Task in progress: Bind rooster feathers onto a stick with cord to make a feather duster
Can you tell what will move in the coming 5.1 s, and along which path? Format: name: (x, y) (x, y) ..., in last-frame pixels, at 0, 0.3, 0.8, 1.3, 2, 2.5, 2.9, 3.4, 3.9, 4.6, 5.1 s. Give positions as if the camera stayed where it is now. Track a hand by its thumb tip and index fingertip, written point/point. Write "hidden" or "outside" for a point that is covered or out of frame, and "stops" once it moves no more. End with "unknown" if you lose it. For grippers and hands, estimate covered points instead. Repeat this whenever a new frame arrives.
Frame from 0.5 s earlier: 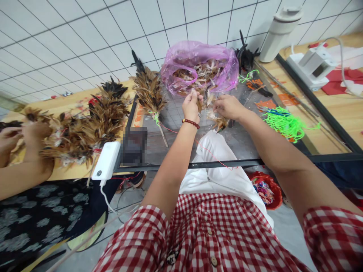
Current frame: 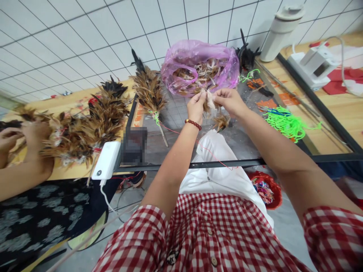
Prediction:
small bunch of brown feathers: (206, 104) (209, 103) (199, 98) (195, 99) (209, 101) (212, 104) (216, 106) (198, 100) (211, 102) (214, 103) (205, 99)
left hand: (206, 88)/(206, 91) (208, 90)/(209, 93) (193, 83)/(197, 87) (185, 85)/(190, 86) (211, 91)/(211, 92) (218, 92)/(217, 98) (222, 94)/(217, 103) (192, 86)/(197, 92) (215, 95)/(212, 103) (218, 93)/(217, 102) (208, 90)/(208, 99)
right hand: (205, 95)/(213, 100) (206, 99)/(214, 101) (205, 115)/(204, 105) (212, 114)/(212, 113) (207, 93)/(221, 93) (210, 95)/(210, 92) (210, 92)/(217, 96) (224, 99)/(228, 98) (215, 97)/(215, 96) (211, 96)/(216, 98) unknown

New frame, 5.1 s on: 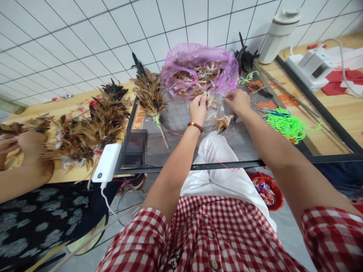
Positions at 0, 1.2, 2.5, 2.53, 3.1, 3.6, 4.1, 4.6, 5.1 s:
small bunch of brown feathers: (205, 101) (214, 106) (198, 99) (198, 99) (201, 101) (208, 103) (203, 101) (205, 102) (207, 103)
left hand: (208, 92)/(208, 101) (218, 94)/(216, 101) (190, 87)/(197, 93) (190, 87)/(197, 93) (199, 88)/(202, 97) (207, 89)/(209, 96) (199, 88)/(204, 95) (202, 89)/(205, 97) (206, 94)/(208, 96)

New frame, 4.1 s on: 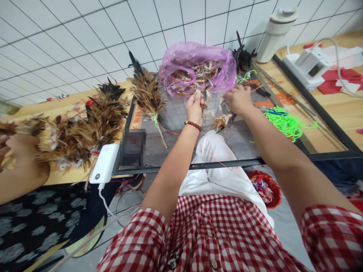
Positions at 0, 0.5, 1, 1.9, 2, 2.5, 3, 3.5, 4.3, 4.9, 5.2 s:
small bunch of brown feathers: (202, 100) (203, 101) (206, 102) (213, 105) (214, 104) (203, 100) (206, 101) (207, 101) (198, 98) (208, 102) (211, 101)
left hand: (198, 87)/(202, 93) (201, 88)/(203, 96) (204, 93)/(207, 95) (218, 92)/(217, 100) (218, 92)/(216, 101) (202, 88)/(203, 97) (205, 89)/(207, 94) (207, 89)/(209, 94) (194, 89)/(198, 95) (209, 96)/(211, 102) (214, 93)/(213, 100)
right hand: (229, 102)/(221, 97) (225, 98)/(225, 101) (200, 100)/(209, 105) (210, 95)/(216, 97) (210, 93)/(217, 96) (228, 106)/(225, 107) (206, 92)/(217, 94) (202, 93)/(216, 97) (211, 112)/(208, 111) (218, 96)/(215, 93) (214, 87)/(219, 92)

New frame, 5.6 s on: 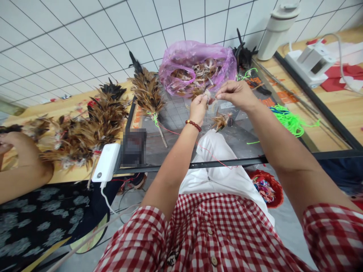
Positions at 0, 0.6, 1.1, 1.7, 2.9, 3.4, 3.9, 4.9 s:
small bunch of brown feathers: (206, 100) (212, 103) (212, 106) (212, 103) (211, 103) (208, 103) (200, 99) (211, 103)
left hand: (209, 90)/(210, 96) (216, 92)/(213, 102) (219, 94)/(217, 101) (218, 93)/(219, 100) (213, 90)/(215, 98) (209, 89)/(211, 98) (197, 88)/(202, 95) (216, 95)/(213, 103)
right hand: (211, 98)/(218, 97) (209, 97)/(214, 92) (210, 98)/(216, 98) (210, 90)/(212, 95) (210, 90)/(211, 95) (226, 84)/(230, 87) (253, 95)/(248, 93) (214, 96)/(210, 97)

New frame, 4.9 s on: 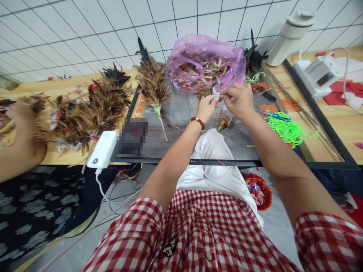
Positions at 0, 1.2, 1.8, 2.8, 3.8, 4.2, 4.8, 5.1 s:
small bunch of brown feathers: (217, 101) (197, 92) (206, 99) (211, 98) (194, 93) (196, 94) (205, 99) (206, 97)
left hand: (223, 94)/(218, 102) (194, 81)/(199, 86) (204, 87)/(206, 91) unknown
right hand: (221, 95)/(216, 96) (228, 97)/(226, 97) (210, 93)/(212, 98) (211, 91)/(211, 93) (209, 101)/(213, 102) (214, 98)/(212, 98) (215, 93)/(215, 97) (210, 92)/(214, 90)

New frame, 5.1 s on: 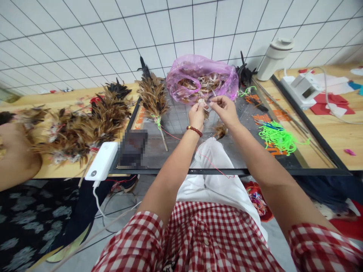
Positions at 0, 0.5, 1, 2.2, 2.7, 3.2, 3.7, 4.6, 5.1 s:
small bunch of brown feathers: (204, 109) (198, 107) (206, 107) hidden hidden (197, 106) (208, 109) (206, 107) (214, 114)
left hand: (205, 99)/(206, 105) (196, 100)/(199, 105) (207, 100)/(208, 108) unknown
right hand: (208, 104)/(211, 102) (210, 122)/(218, 123) (215, 116)/(210, 115) (216, 108)/(217, 109) (218, 103)/(218, 105) (211, 111)/(209, 112) (212, 98)/(216, 104) (213, 107)/(218, 110) (213, 104)/(217, 108)

